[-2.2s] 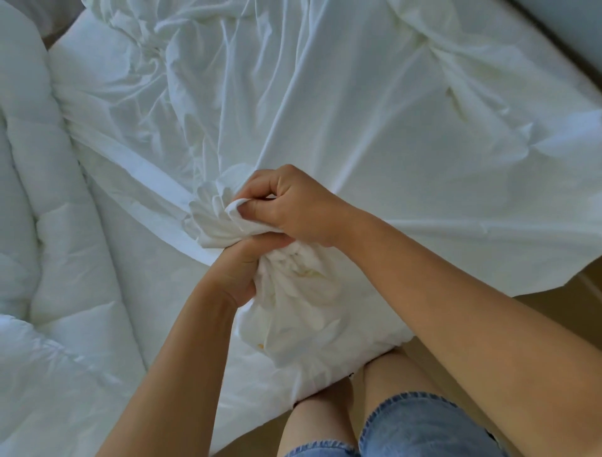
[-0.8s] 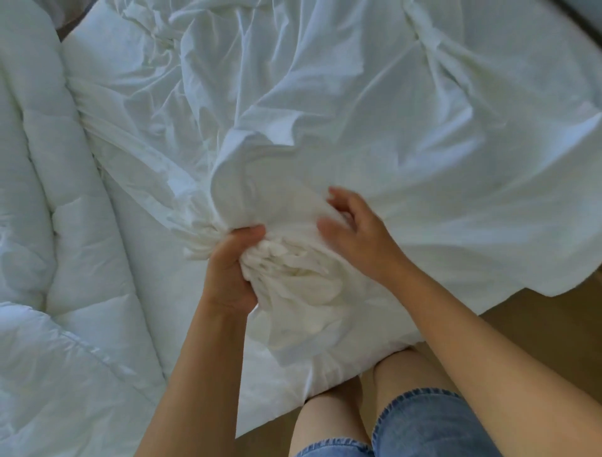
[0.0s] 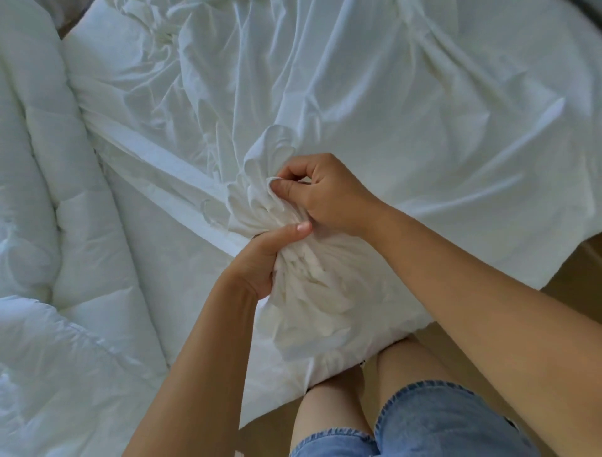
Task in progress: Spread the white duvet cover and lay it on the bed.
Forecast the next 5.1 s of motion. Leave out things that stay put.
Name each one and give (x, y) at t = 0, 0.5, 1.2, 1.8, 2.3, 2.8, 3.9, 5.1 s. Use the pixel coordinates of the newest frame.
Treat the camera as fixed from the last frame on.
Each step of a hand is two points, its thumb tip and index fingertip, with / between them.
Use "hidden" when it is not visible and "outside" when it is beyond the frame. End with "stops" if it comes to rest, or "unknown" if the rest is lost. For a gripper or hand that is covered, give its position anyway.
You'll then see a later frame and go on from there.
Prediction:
white duvet cover: (292, 146) (289, 155) (323, 119) (304, 139) (314, 121) (309, 130) (316, 123) (317, 116)
left hand: (318, 239)/(326, 217) (296, 220)/(315, 208) (342, 190)/(348, 181) (293, 213)/(314, 193) (350, 230)/(357, 220) (317, 211)/(331, 193) (312, 195)/(326, 180) (339, 203)/(352, 190)
right hand: (270, 180)/(278, 196) (324, 226)/(324, 203) (301, 150)/(305, 165) (336, 205)/(333, 198) (266, 126)/(272, 148) (343, 194)/(332, 190) (355, 181)/(349, 169) (351, 156)/(345, 166)

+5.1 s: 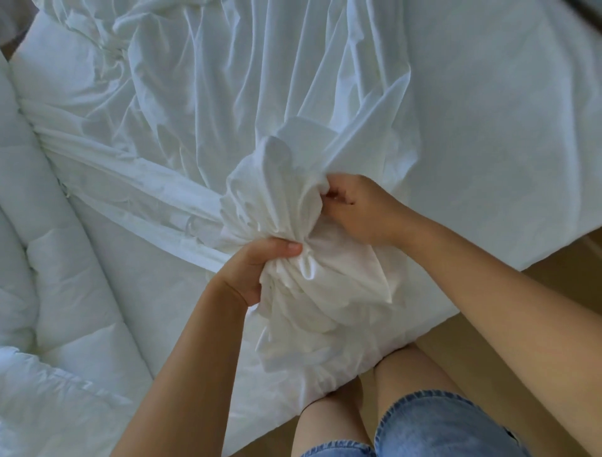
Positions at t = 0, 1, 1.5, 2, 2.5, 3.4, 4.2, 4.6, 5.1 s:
white duvet cover: (268, 160) (272, 163) (273, 164) (277, 163) (279, 165) (282, 180) (276, 182) (280, 176) (283, 173)
left hand: (298, 260)/(314, 238) (318, 246)/(331, 231) (306, 248)/(322, 235) (311, 244)/(323, 230) (304, 238)/(312, 227) (303, 261)/(316, 241) (312, 239)/(318, 225) (322, 244)/(332, 223) (319, 246)/(322, 228)
right hand: (311, 197)/(308, 206) (301, 183)/(305, 197) (292, 162)/(293, 175) (340, 193)/(356, 211) (334, 237)/(340, 250) (337, 242)/(346, 204) (309, 225)/(292, 201) (309, 218)/(311, 207) (347, 192)/(353, 201)

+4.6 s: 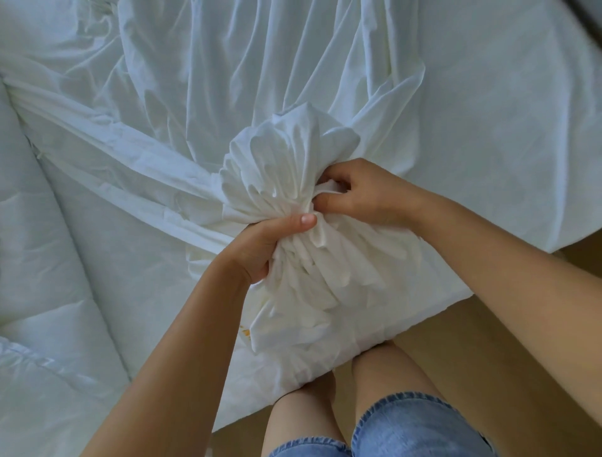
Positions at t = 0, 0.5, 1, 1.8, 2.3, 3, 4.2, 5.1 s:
white duvet cover: (277, 155) (280, 154) (283, 155) (287, 145) (292, 146) (299, 153) (279, 166) (278, 185)
left hand: (317, 231)/(327, 212) (312, 234)/(316, 216) (296, 247)/(311, 235) (322, 229)/(338, 199) (312, 234)/(328, 216) (313, 227)/(328, 209) (297, 238)/(312, 214) (295, 269)/(309, 235)
right hand: (304, 204)/(306, 193) (345, 181)/(349, 192) (351, 158)/(370, 132) (302, 185)/(304, 193) (352, 203)/(349, 214) (358, 231)/(353, 206) (342, 184)/(335, 204) (335, 221)/(326, 237)

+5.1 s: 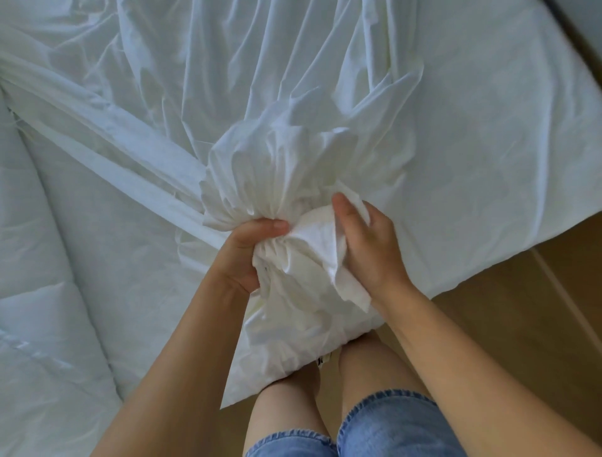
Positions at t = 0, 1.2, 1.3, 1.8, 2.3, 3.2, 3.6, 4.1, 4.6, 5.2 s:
white duvet cover: (277, 155) (246, 170) (238, 176) outside (86, 282) (128, 284) (238, 181) (241, 159) (214, 171) (234, 172)
white quilted duvet: (42, 316) (42, 316) (42, 316) (42, 316) (42, 316) outside outside (72, 296) (57, 297) (76, 308)
left hand: (293, 236)/(305, 209) (288, 246)/(301, 239) (275, 243)/(278, 234) (55, 367)/(47, 373) (98, 371)/(97, 359) (50, 358)/(32, 374) (151, 185)/(121, 222) (234, 228)/(216, 209) (171, 241)/(165, 204) (265, 235)/(271, 242)
right hand: (331, 195)/(322, 212) (229, 258)/(261, 221) (219, 267)/(243, 228) outside/(24, 322) (136, 362)/(131, 335) (172, 357)/(155, 334) (278, 249)/(261, 217) (283, 232)/(294, 208) (259, 263)/(276, 231) (284, 241)/(286, 217)

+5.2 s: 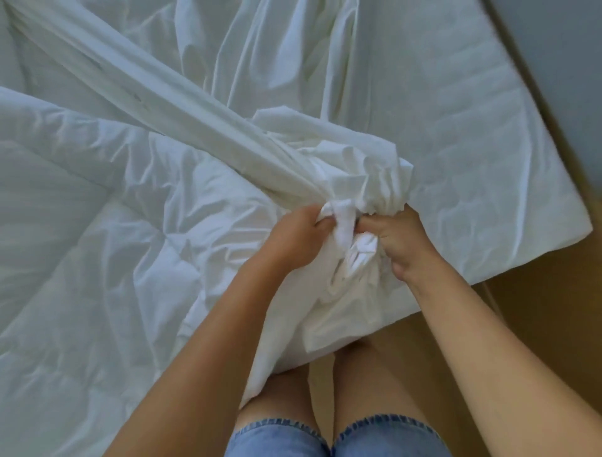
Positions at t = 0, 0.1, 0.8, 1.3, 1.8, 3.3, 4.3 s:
white duvet cover: (315, 151) (321, 150) (296, 150) (291, 165) (286, 173) (270, 187) (290, 181)
white quilted duvet: (118, 259) (111, 266) (100, 281) (100, 281) (100, 281) (100, 281) (106, 288)
left hand: (328, 215)/(324, 225) (311, 230)/(298, 240) (308, 209)/(310, 208) (320, 237)/(300, 221) (289, 250)/(278, 231) (263, 266)/(262, 247) (288, 285)/(287, 242)
right hand: (350, 222)/(353, 201) (355, 217)/(356, 196) (294, 267)/(296, 226) (338, 236)/(327, 243) (308, 262)/(320, 267) (347, 230)/(346, 219) (320, 256)/(319, 227)

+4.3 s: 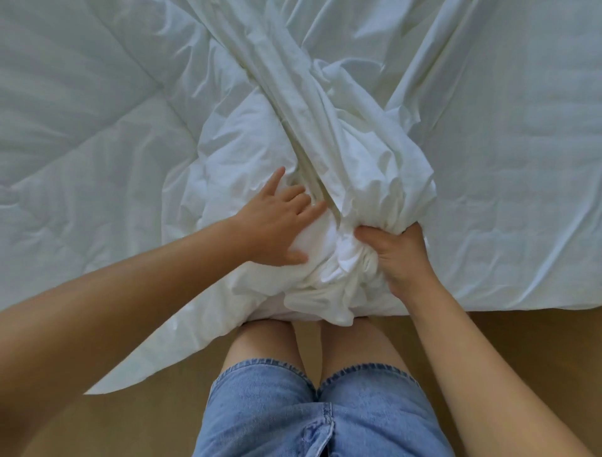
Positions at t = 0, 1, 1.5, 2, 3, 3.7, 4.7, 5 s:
white duvet cover: (353, 141) (374, 133) (362, 130) (363, 129) (359, 132) (357, 130) (337, 120) (334, 120)
white quilted duvet: (127, 179) (166, 156) stops
left hand: (304, 245)/(316, 203) (372, 176)/(383, 187) (349, 193)/(340, 179) (349, 191)/(366, 184) (336, 193)/(346, 184) (334, 196)/(341, 179) (315, 182)/(333, 165) (317, 186)/(325, 172)
right hand: (351, 230)/(361, 201) (348, 202)/(364, 173) (400, 210)/(413, 193) (360, 201)/(359, 188) (393, 207)/(399, 192) (374, 171)/(380, 193) (333, 177)/(338, 179) (341, 179)/(348, 175)

